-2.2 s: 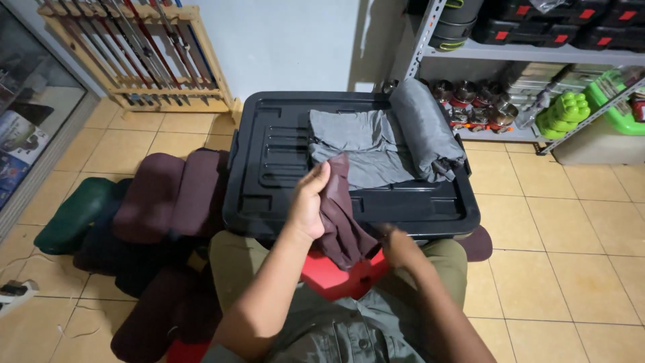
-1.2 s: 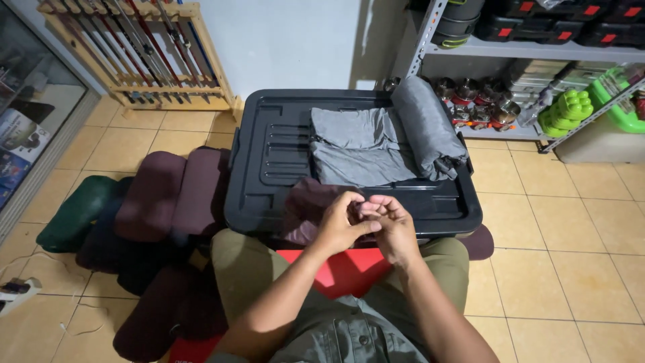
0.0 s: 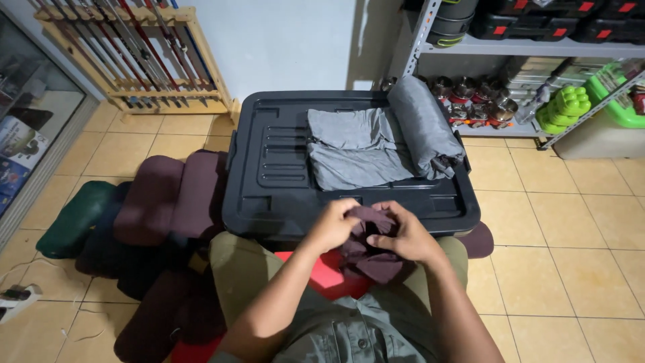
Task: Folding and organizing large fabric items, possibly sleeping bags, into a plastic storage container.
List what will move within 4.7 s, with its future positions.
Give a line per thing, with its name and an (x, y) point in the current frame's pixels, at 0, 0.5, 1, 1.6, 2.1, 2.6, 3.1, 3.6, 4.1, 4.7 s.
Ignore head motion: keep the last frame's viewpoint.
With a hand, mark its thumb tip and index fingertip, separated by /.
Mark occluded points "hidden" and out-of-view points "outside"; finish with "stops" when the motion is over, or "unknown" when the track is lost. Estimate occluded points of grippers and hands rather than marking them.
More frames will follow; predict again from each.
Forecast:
maroon drawstring fabric sack: (371, 245) (363, 233) (370, 234) (377, 227) (382, 215) (360, 228) (346, 202) (340, 204) (376, 207) (371, 201)
left hand: (361, 219)/(366, 213) (341, 204)/(340, 198) (369, 209)/(369, 194) (352, 205)/(349, 196) (356, 199)/(356, 195) (369, 188)/(369, 181) (372, 195)/(361, 198) (367, 192)/(364, 200) (388, 212)/(379, 198) (366, 181)/(365, 177)
right hand: (368, 245)/(370, 211) (389, 218)/(384, 205) (379, 239)/(380, 194) (398, 225)/(391, 199) (410, 217)/(416, 201) (356, 250)/(369, 196) (359, 230)/(369, 206) (359, 216)/(368, 215) (390, 201)/(397, 193) (366, 219)/(381, 196)

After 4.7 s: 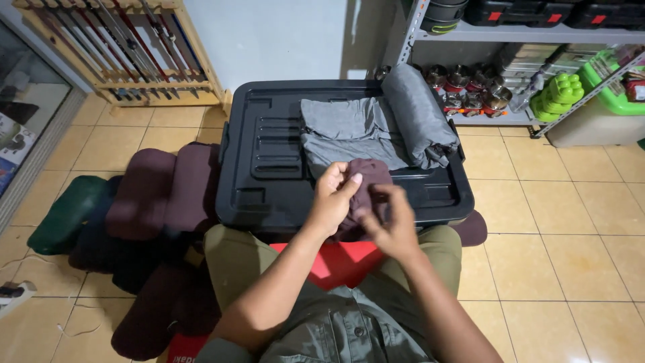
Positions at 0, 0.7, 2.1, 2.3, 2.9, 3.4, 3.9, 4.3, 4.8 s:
maroon drawstring fabric sack: (365, 194) (362, 209) (347, 225) (352, 232) (363, 205) (357, 207) (384, 208) (355, 177) (340, 225)
left hand: (360, 174)/(359, 170) (360, 191)/(351, 153) (352, 185)/(358, 184) (369, 201)/(370, 193) (333, 184)/(337, 187) (338, 183)/(336, 172) (358, 173)/(358, 183) (347, 134)/(352, 144) (380, 190)/(381, 188)
right hand: (361, 212)/(376, 188) (390, 202)/(386, 198) (353, 216)/(356, 203) (350, 219)/(351, 216) (389, 196)/(393, 197) (416, 182)/(423, 176) (437, 162)/(441, 157) (359, 255)/(345, 235) (370, 214)/(368, 175)

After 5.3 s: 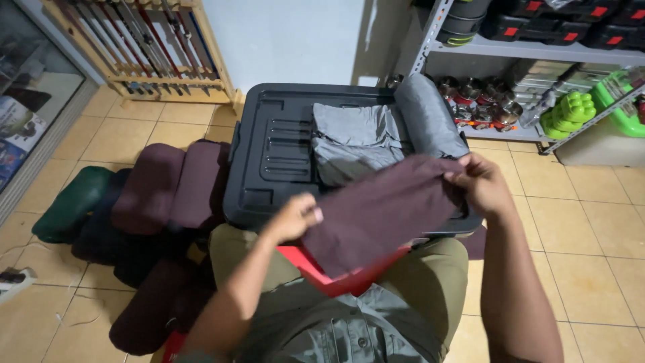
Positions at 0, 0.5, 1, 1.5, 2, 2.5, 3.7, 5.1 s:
maroon drawstring fabric sack: (381, 212) (355, 203) (356, 206) (343, 206) (336, 207) (345, 201) (340, 200) (339, 199)
left hand: (321, 214)/(314, 216) (324, 244)/(326, 237) (337, 203)/(329, 189) (309, 211)/(300, 193) (308, 241)/(316, 218) (326, 201)/(328, 189) (298, 217)/(299, 215) (300, 205)/(298, 193)
right hand: (450, 175)/(456, 168) (433, 216)/(432, 203) (380, 209)/(389, 202) (363, 231)/(368, 215) (387, 205)/(392, 180) (363, 189)/(366, 179) (390, 218)/(389, 215) (388, 208)/(397, 200)

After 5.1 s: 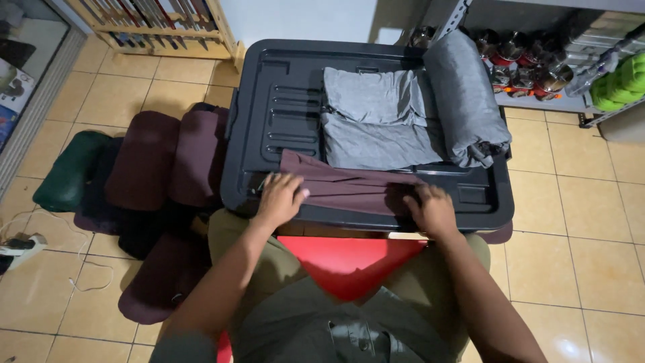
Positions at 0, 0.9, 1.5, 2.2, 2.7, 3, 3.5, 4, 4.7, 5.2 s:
maroon drawstring fabric sack: (351, 188) (350, 194) (356, 194) (354, 195) (343, 189) (306, 177) (296, 165) stops
left hand: (305, 194)/(304, 179) (287, 199)/(292, 194) (329, 206)/(319, 184) (301, 187)/(285, 171) (278, 149)/(276, 140) (306, 146)/(306, 137) (322, 238)/(323, 218) (320, 221)/(314, 227) (315, 224)/(312, 224) (322, 232)/(318, 218)
right hand: (405, 200)/(416, 190) (417, 208)/(414, 205) (378, 213)/(387, 189) (418, 204)/(432, 198) (398, 211)/(408, 196) (337, 207)/(350, 198) (329, 229)/(322, 217) (329, 220)/(328, 211) (328, 220)/(326, 218) (327, 216)/(325, 217)

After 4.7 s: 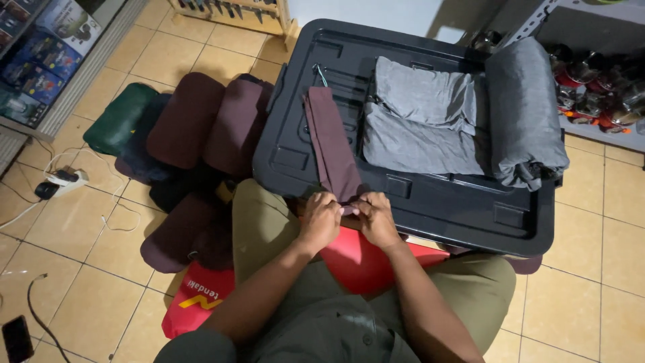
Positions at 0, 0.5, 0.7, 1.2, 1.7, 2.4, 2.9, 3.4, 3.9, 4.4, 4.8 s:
maroon drawstring fabric sack: (334, 149) (334, 148) (333, 149) (337, 151) (341, 152) (343, 153) (348, 156) (347, 154) (347, 157) stops
left hand: (340, 213)/(338, 212) (346, 222)/(345, 206) (342, 216)/(340, 208) (333, 214)/(340, 205) (336, 213)/(338, 207) (337, 217)/(339, 204) (333, 208)/(334, 202) (330, 207)/(336, 201) (335, 208)/(334, 201) (328, 203)/(334, 198) (332, 208)/(331, 201)

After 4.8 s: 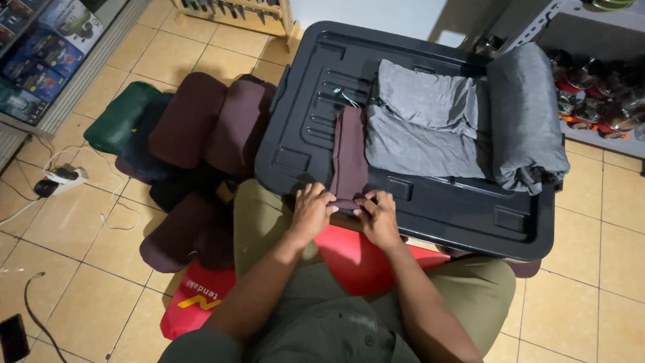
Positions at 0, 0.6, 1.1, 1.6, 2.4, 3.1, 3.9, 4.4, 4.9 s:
maroon drawstring fabric sack: (350, 161) (351, 164) (352, 164) (350, 169) (351, 170) (353, 173) (351, 178) stops

